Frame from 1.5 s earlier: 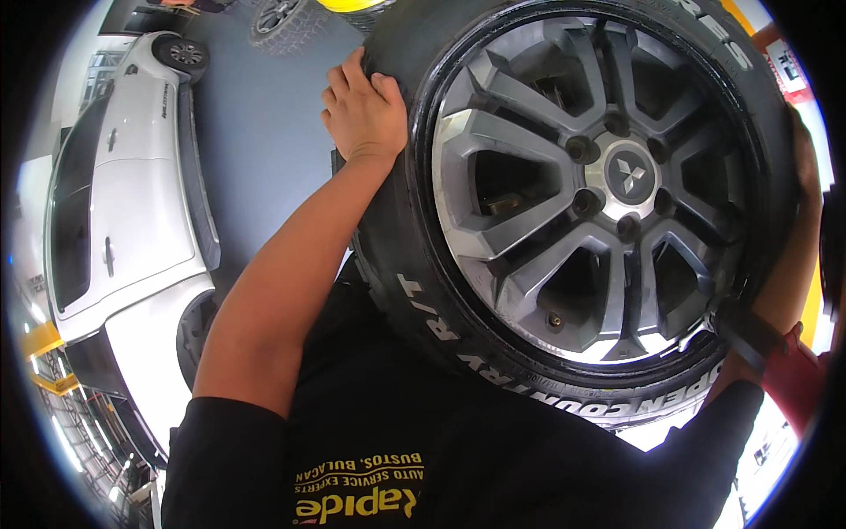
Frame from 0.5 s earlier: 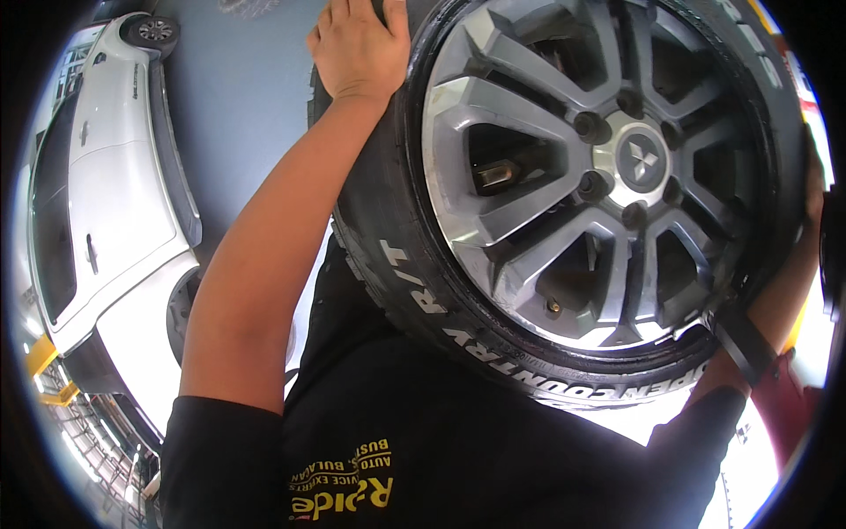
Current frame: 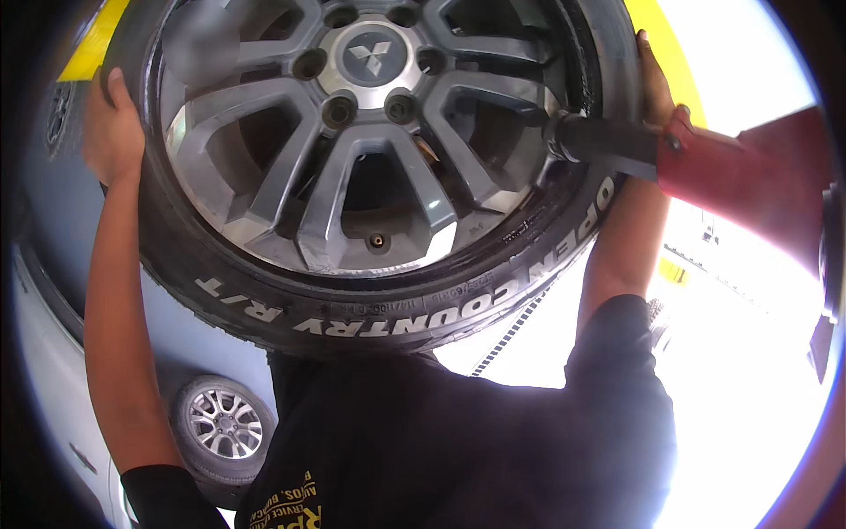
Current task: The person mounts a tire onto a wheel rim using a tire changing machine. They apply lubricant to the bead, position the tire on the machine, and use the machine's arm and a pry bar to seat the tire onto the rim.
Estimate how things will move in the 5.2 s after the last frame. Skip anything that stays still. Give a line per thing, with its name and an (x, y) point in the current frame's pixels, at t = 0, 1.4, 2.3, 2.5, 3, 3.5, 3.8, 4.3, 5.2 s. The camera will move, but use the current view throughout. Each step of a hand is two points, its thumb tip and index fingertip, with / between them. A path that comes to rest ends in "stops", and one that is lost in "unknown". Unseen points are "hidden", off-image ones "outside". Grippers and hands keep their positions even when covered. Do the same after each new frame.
black tire with white lettering: (377, 99) (351, 83) (352, 88) (349, 100) (369, 107) (388, 118) (348, 102) (357, 114) (372, 113)
left hand: (118, 71)/(99, 73) outside outside outside outside unknown
right hand: (633, 39)/(626, 26) (509, 298)/(528, 297) (412, 291)/(436, 332) (409, 293)/(432, 335) (421, 289)/(446, 327) (345, 279)/(385, 266) (343, 313)/(370, 293) (573, 201)/(619, 157) (595, 197)/(605, 173)

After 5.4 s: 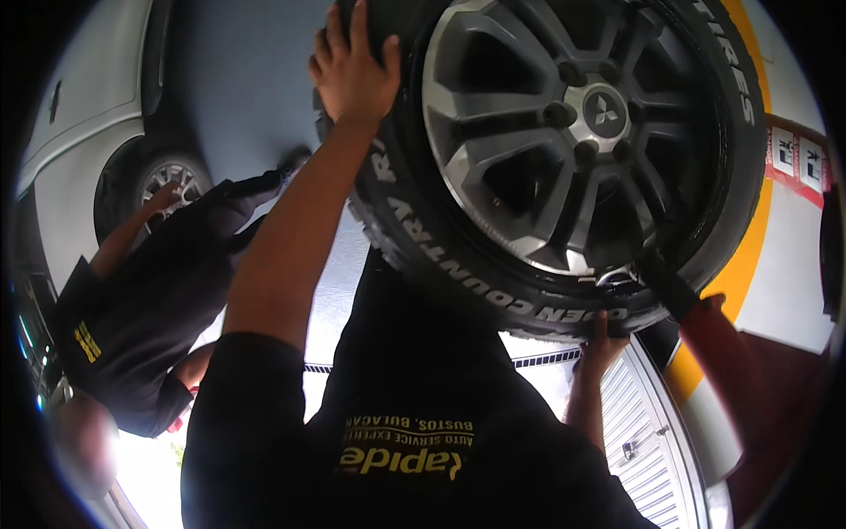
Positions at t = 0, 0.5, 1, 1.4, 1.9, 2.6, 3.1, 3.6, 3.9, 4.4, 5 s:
black tire with white lettering: (555, 132) (557, 124) (549, 141) (571, 149) (556, 119) (554, 125) (551, 131) (569, 189) (578, 174) (571, 169) (570, 175)
left hand: (401, 35)/outside (389, 5)/outside (394, 11)/outside outside (408, 18)/outside outside outside outside outside outside outside
right hand: (604, 311)/(614, 312) (680, 301)/(672, 291) (720, 276)/(708, 259) (750, 244)/(737, 224) (747, 240)/(733, 222) (741, 258)/(729, 237) (713, 302)/(707, 293) (617, 317)/(636, 319) (598, 307)/(636, 319) (584, 311)/(604, 316) (593, 312)/(610, 309)

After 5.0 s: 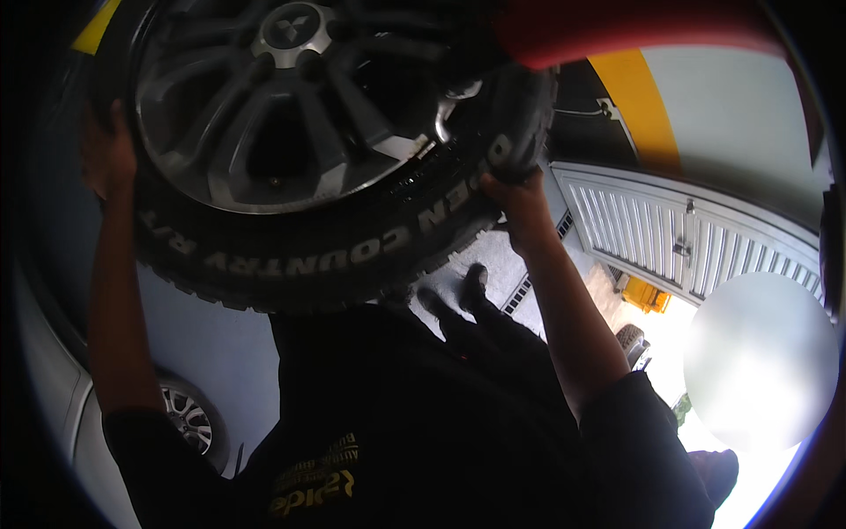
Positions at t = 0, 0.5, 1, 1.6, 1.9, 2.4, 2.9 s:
black tire with white lettering: (317, 99) (321, 88) (310, 104) (293, 98) (307, 86) (304, 88) (303, 80)
left hand: (114, 102)/(84, 103) (108, 97)/(81, 98) (111, 93)/(83, 95) (103, 73)/(80, 89) (103, 71)/(85, 89) (99, 80)/(82, 100) (96, 78)/(79, 98)
right hand: (484, 172)/(508, 155) (476, 162)/(513, 146) (478, 161)/(517, 158) (475, 193)/(520, 197) (489, 152)/(510, 154) (513, 165)/(522, 167) (513, 241)/(506, 224)

